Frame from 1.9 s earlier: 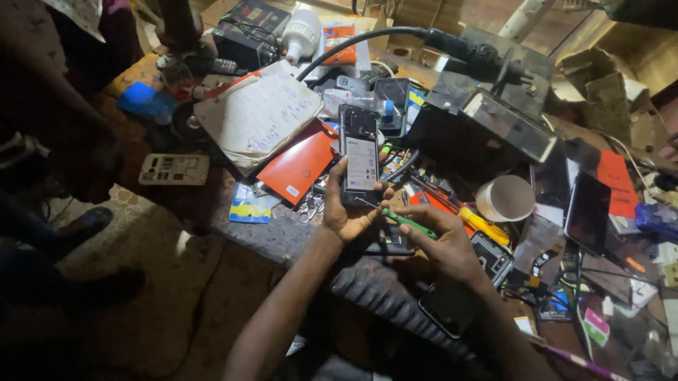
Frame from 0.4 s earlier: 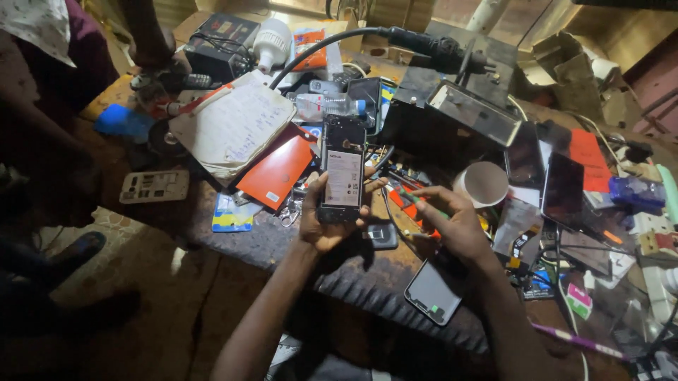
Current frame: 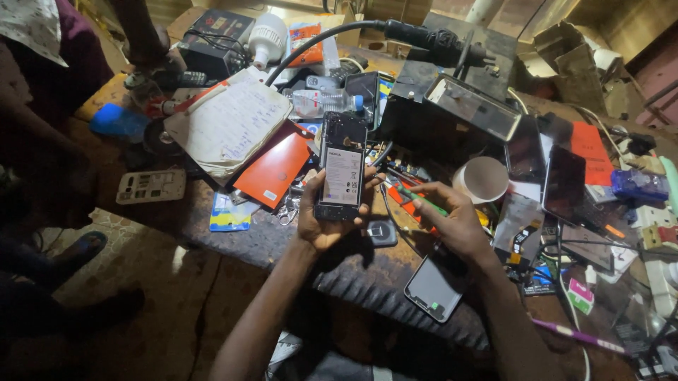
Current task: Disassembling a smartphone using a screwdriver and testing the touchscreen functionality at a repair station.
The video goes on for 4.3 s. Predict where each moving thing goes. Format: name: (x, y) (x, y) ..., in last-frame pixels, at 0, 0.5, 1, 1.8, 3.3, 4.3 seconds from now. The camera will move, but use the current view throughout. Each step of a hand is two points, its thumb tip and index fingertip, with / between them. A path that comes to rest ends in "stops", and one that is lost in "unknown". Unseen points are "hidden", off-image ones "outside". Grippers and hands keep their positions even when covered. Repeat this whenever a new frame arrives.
black smartphone with exposed battery: (342, 167) (343, 167) (340, 166) (341, 166) (346, 165) (329, 158)
green-handled screwdriver: (417, 199) (418, 199) (419, 197) (419, 198) (417, 200) (383, 228)
left hand: (327, 172)/(372, 170) (327, 172)/(371, 171) (325, 171)/(371, 169) (325, 171)/(369, 169) (331, 172)/(371, 170) (332, 173)/(351, 176)
right hand: (417, 201)/(413, 186) (416, 203)/(413, 186) (414, 203)/(412, 185) (415, 204)/(414, 185) (412, 206)/(410, 187) (389, 242)/(380, 221)

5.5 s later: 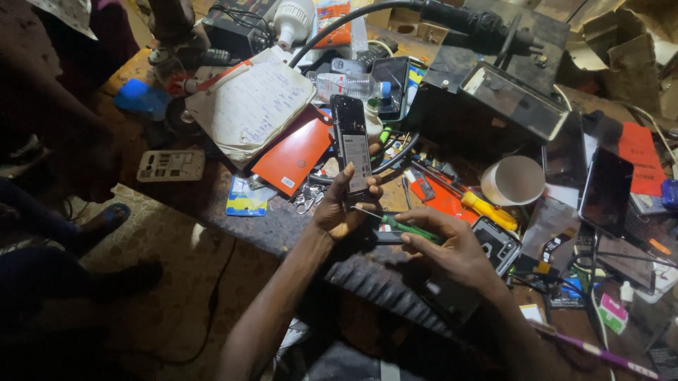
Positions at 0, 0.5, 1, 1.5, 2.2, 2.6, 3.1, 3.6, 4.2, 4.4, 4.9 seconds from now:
black smartphone with exposed battery: (353, 149) (356, 150) (359, 151) (359, 151) (360, 152) (346, 152) (381, 216) (393, 220) (391, 241) (385, 234) (374, 234)
green-handled screwdriver: (397, 224) (398, 224) (398, 226) (399, 225) (394, 225) (431, 197) (429, 196) (448, 182) (442, 195) (447, 187) (420, 195)
left hand: (353, 165)/(379, 153) (354, 168)/(379, 149) (356, 170)/(380, 153) (356, 168)/(384, 153) (354, 169)/(386, 155) (376, 179)/(390, 158) (408, 196)/(388, 179) (425, 223)/(411, 180) (397, 189)/(421, 172) (378, 172)/(416, 167) (361, 168)/(392, 175)
right hand: (405, 242)/(396, 217) (404, 242)/(395, 218) (406, 242)/(397, 219) (408, 242)/(397, 220) (408, 237)/(393, 220) (432, 214)/(425, 197) (428, 192)/(415, 200) (440, 182)/(441, 207) (418, 189)/(418, 207) (428, 187)/(421, 182) (421, 202)/(408, 211)

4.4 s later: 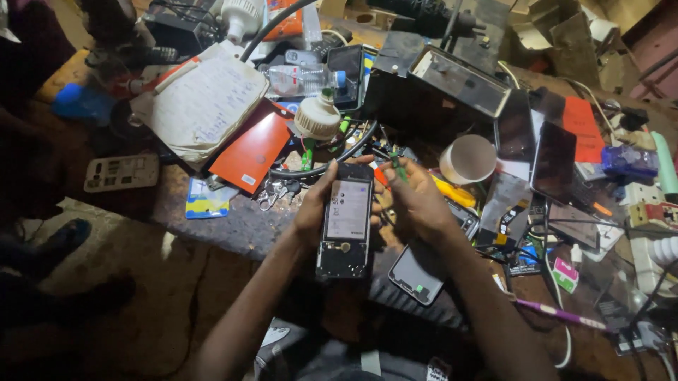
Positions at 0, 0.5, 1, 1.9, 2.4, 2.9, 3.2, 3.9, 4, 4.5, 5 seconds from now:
green-handled screwdriver: (398, 169) (375, 180) (376, 194) (365, 188) (363, 191) (368, 192) (377, 195) (386, 187) (386, 185) (384, 181) (382, 182)
left hand: (333, 160)/(371, 153) (318, 158)/(350, 163) (317, 159)/(353, 160) (343, 170)/(355, 173) (341, 165)/(348, 168) (340, 168)/(343, 170) (342, 170)/(344, 170) (348, 173)/(348, 173) (350, 176)/(351, 175) stops
right hand: (379, 170)/(374, 167) (377, 186)/(365, 197) (377, 189)/(362, 204) (365, 187)/(358, 208) (369, 195)/(363, 209) (371, 202)/(368, 203) (377, 200)/(375, 196) (384, 195)/(383, 183) (389, 196)/(384, 184) (397, 195)/(386, 184) (388, 186)/(381, 181)

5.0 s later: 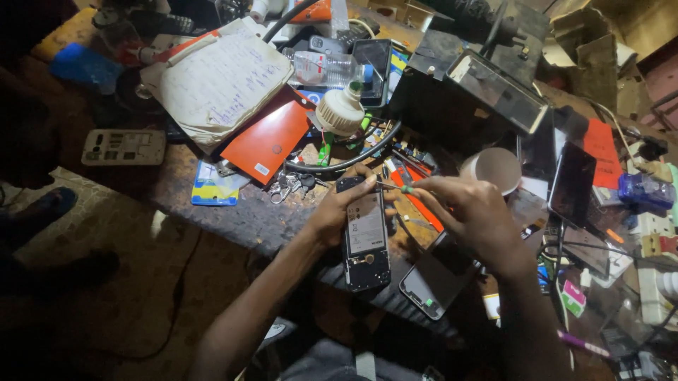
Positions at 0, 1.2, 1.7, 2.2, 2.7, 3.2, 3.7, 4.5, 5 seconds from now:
green-handled screwdriver: (411, 190) (419, 207) (417, 206) (417, 205) (409, 199) (405, 189) stops
left hand: (376, 177)/(379, 181) (351, 169)/(387, 191) (356, 167)/(390, 190) (357, 167)/(392, 190) (358, 164)/(389, 185) (358, 163)/(392, 185) (357, 163)/(391, 185) (356, 166)/(396, 181) (357, 167)/(396, 181)
right hand: (418, 196)/(409, 189) (426, 214)/(419, 212) (425, 212)/(418, 212) (427, 210)/(422, 210) (417, 208)/(415, 202) (422, 201)/(409, 193) (424, 200)/(402, 184) (423, 205)/(410, 186) (432, 197)/(424, 189)

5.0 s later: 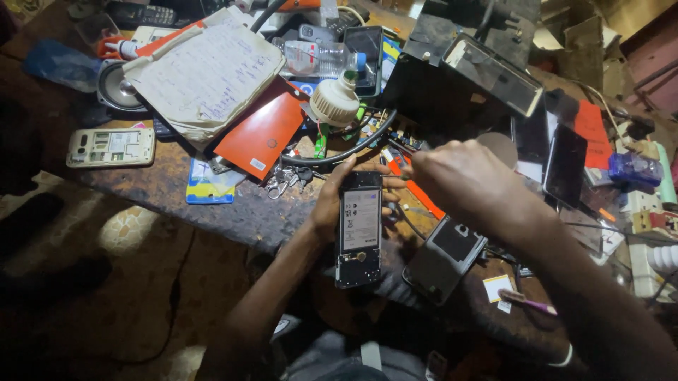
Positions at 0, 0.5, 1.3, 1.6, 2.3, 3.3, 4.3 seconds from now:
green-handled screwdriver: (408, 175) (402, 173) hidden hidden hidden (422, 168) (420, 165)
right hand: (431, 183)/(423, 177) (415, 181)/(402, 163) (416, 174)/(401, 168) (409, 179)/(406, 173) (415, 185)/(401, 171) (415, 181)/(417, 166) (409, 173)/(427, 168)

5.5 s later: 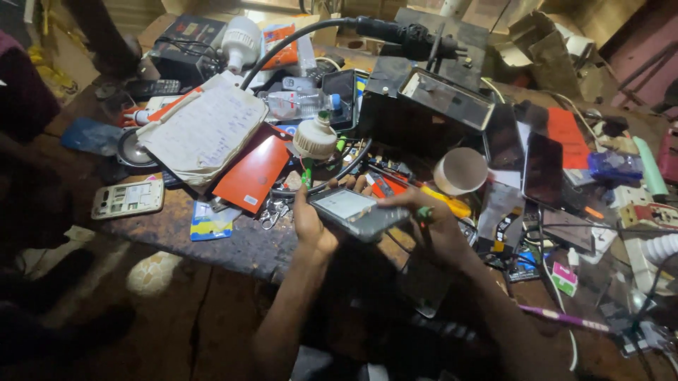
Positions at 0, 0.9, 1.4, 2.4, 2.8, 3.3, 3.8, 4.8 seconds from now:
black smartphone with exposed battery: (357, 213) (350, 174) (354, 177) (339, 171) (340, 171) (342, 171) (343, 173) (332, 170)
green-handled screwdriver: (424, 215) (406, 174) (400, 175) (384, 182) (382, 184) (383, 187) (392, 181) (412, 165)
left hand: (307, 183)/(336, 182) (309, 172)/(364, 173) (310, 178)/(364, 174) (298, 171)/(353, 163) (298, 175)/(352, 165) (296, 175)/(351, 162) (298, 175)/(358, 166) (305, 180)/(343, 170)
right hand: (396, 216)/(379, 201) (365, 186)/(367, 168) (367, 171)/(362, 161) (347, 211)/(355, 155) (357, 194)/(357, 167) (357, 199)/(358, 180) (369, 186)/(361, 190) (383, 170)/(371, 165)

